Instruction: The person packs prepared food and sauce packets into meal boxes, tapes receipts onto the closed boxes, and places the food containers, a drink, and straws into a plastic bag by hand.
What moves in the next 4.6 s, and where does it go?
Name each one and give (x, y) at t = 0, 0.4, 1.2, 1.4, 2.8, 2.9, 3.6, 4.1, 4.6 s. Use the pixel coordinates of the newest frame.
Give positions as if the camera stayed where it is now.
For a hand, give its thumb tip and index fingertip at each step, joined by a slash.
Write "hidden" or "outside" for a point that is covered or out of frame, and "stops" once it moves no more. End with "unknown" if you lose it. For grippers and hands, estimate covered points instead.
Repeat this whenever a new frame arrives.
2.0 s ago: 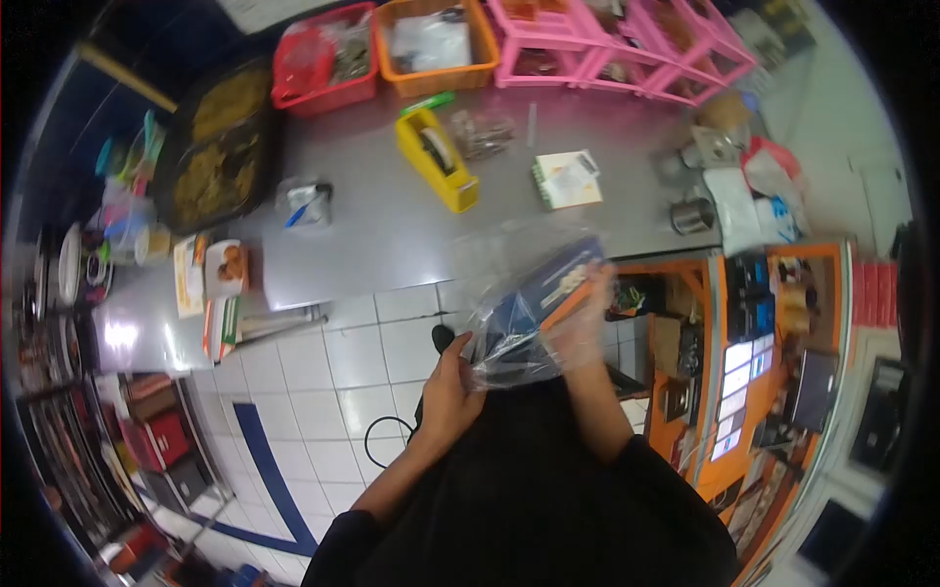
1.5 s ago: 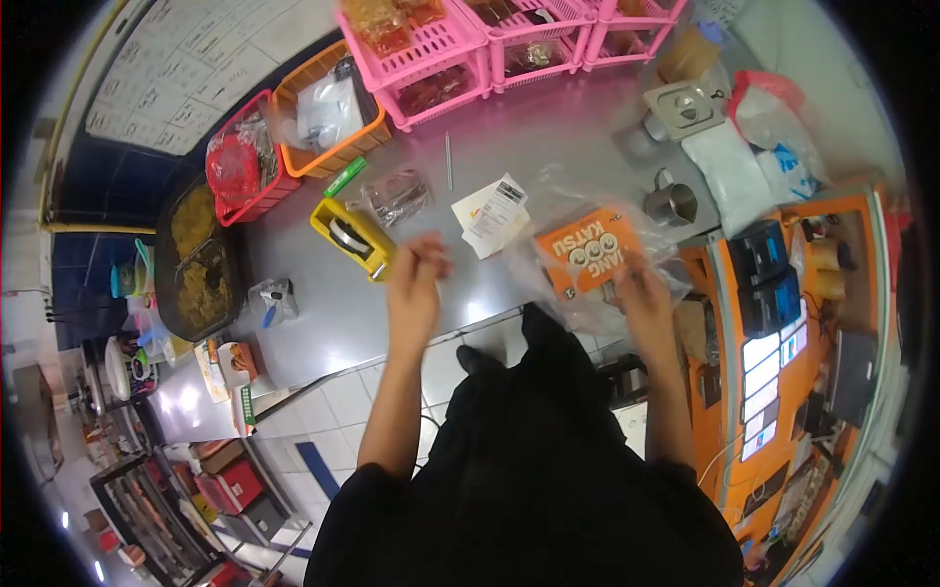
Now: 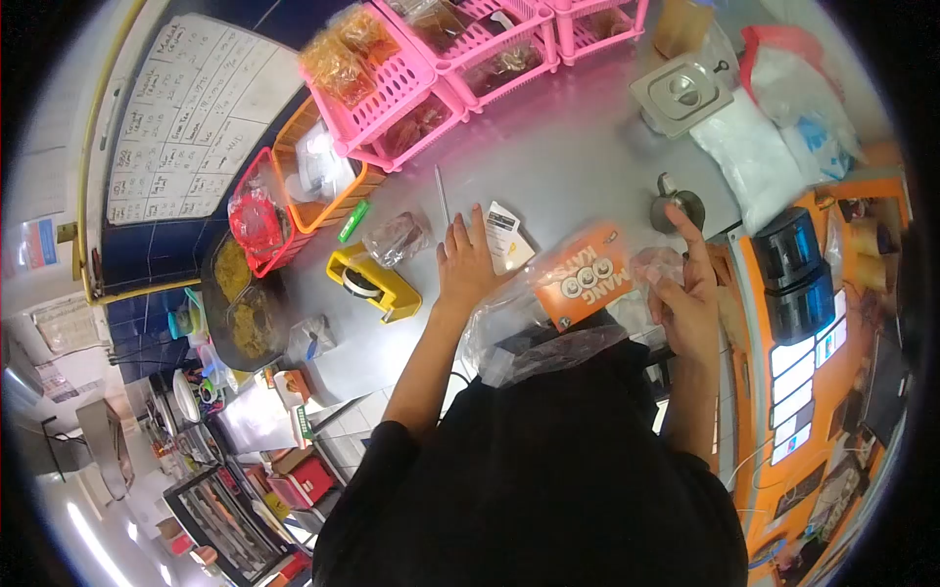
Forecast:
clear plastic carrier bag: (558, 311) (596, 304) (560, 279) (542, 279) (394, 294) stops
orange and blue meal box: (583, 277) (585, 275) (534, 294) (513, 270) (480, 283) stops
orange meal box with receipt: (504, 239) (513, 284) (571, 275) (529, 268) (511, 263) stops
bundle of black straws: hidden hidden hidden hidden (394, 156) (395, 155) (402, 164) (308, 137) (342, 143)
single black straw: hidden hidden hidden hidden hidden hidden (296, 208) (211, 173) (243, 201)
left hand: (512, 268)/(475, 206) (535, 351)/(524, 239) (450, 397)/(436, 384) (427, 433)/(429, 422) (344, 163)/(342, 146) (345, 164)/(342, 147) (349, 167)/(352, 156) (281, 172)/(282, 167) (217, 204)/(238, 192)
right hand: (648, 275)/(667, 210) (657, 272)/(667, 200) (624, 248)/(604, 179) (623, 251)/(598, 193) (313, 196)/(333, 193) (313, 196)/(332, 192) (294, 222)/(310, 222) (226, 195)/(239, 202) (269, 220)/(282, 224)

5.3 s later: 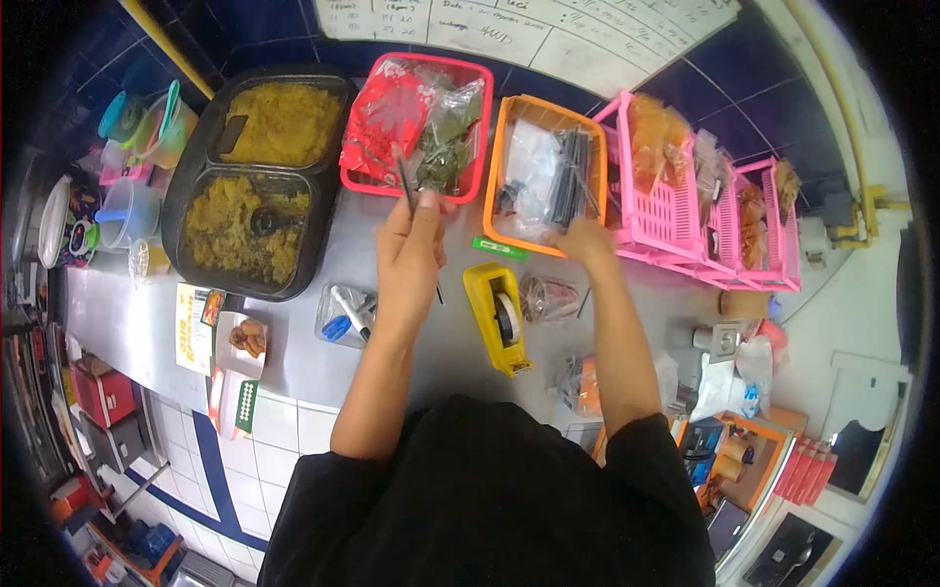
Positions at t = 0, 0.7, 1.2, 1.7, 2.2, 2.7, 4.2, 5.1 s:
clear plastic carrier bag: (576, 383) (576, 383) (625, 381) (666, 401) (645, 413) (612, 399) (643, 388) (602, 367)
single black straw: (416, 217) (572, 203) (543, 279) (691, 413) hidden hidden hidden hidden
small clear plastic sheet: hidden (593, 178) (567, 267) (697, 407) hidden hidden hidden hidden
left hand: (426, 194)/(446, 211) (606, 218)/(585, 175) (581, 271)/(576, 251) (693, 419)/(699, 405) (603, 440)/(598, 426) (610, 449)/(603, 445) (666, 453)/(677, 446) (619, 384)/(625, 371)
right hand: (559, 234)/(577, 235) (625, 259)/(634, 264) (649, 406)/(667, 400) (724, 420)/(722, 400) (702, 439)/(696, 422) (701, 439)/(697, 419) (670, 445)/(676, 419) (596, 405)/(634, 367)

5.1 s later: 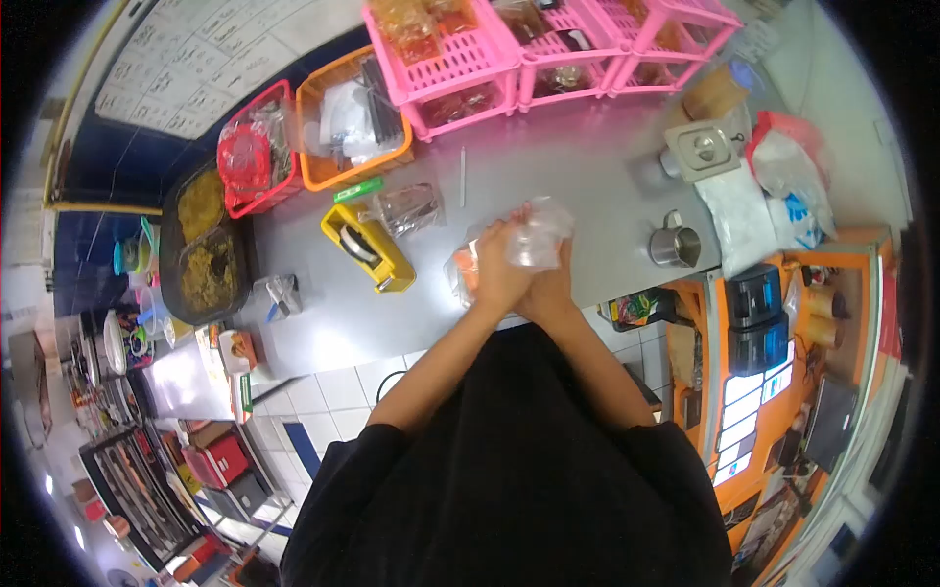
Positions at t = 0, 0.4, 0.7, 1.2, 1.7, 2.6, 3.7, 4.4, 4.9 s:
clear plastic carrier bag: (521, 247) (509, 263) (526, 316) (564, 292) (544, 275) (543, 271) (561, 257) (534, 253) (529, 265)
orange and blue meal box: (468, 267) (485, 274) (512, 345) (538, 300) (514, 283) (512, 278) hidden hidden hidden
orange meal box with receipt: (526, 238) (525, 253) (571, 281) (579, 289) (548, 276) (543, 274) (560, 255) (545, 246) (543, 262)
drink cup in clear wrap: (410, 207) (410, 207) (410, 207) (410, 207) (420, 203) (426, 197) (439, 238) (478, 280) (489, 272)
left hand: (531, 257)/(531, 238) (485, 368)/(484, 344) (462, 303)/(468, 260) (367, 228)/(356, 224) (407, 184)/(393, 202) (387, 226)/(406, 209) (430, 216)/(435, 236) (504, 280)/(508, 255) (273, 283)/(271, 287)
right hand: (488, 291)/(507, 225) (537, 238)/(547, 212) (589, 221)/(540, 204) (560, 271)/(555, 258) (559, 258)/(557, 238) (550, 268)/(547, 242) (578, 269)/(594, 248) (528, 269)/(526, 260) (537, 253)/(535, 258)

